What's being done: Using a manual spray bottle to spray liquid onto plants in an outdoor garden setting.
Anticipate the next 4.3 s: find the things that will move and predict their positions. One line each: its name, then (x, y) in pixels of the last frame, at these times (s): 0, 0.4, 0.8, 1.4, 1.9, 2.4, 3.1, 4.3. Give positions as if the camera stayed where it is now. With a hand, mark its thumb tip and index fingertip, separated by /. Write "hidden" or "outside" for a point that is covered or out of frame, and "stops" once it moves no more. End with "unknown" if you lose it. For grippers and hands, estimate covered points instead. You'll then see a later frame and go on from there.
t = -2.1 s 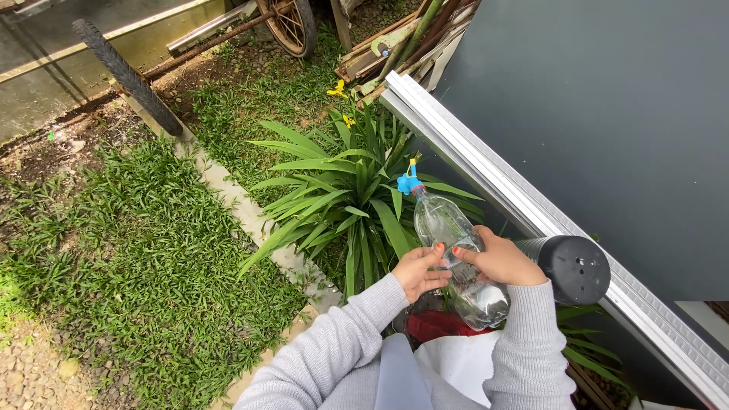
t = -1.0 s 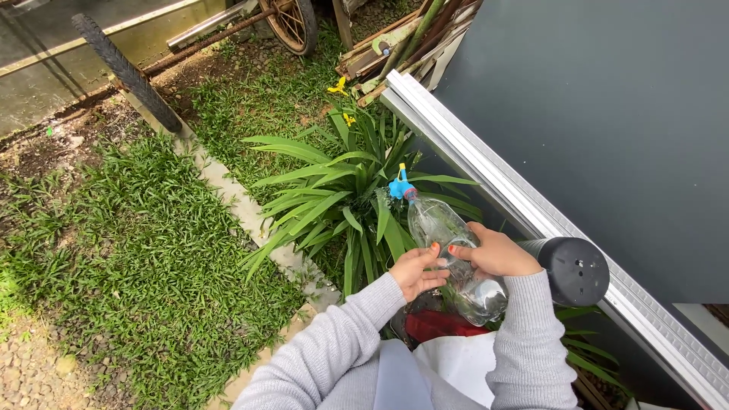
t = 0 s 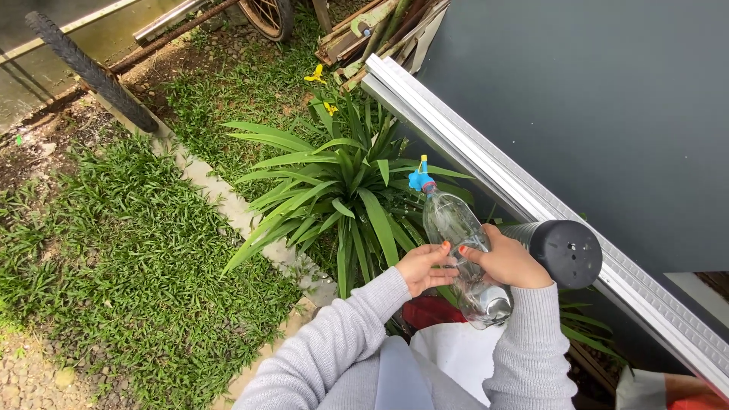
clear plastic spray bottle with blue nozzle: (461, 249) (466, 254) (459, 244) (442, 243) (439, 243) (439, 242) (447, 241) (402, 235)
left hand: (449, 241)/(447, 250) (455, 245)/(450, 253) (447, 238)/(442, 245) (431, 235)/(429, 244) (427, 237)/(424, 244) (422, 237)/(422, 244) (432, 235)/(425, 243) (385, 226)/(406, 238)
right hand: (460, 244)/(486, 229) (467, 251)/(490, 236) (460, 243)/(481, 226) (443, 241)/(462, 219) (440, 241)/(458, 220) (441, 242)/(457, 220) (450, 244)/(465, 221) (393, 223)/(420, 216)

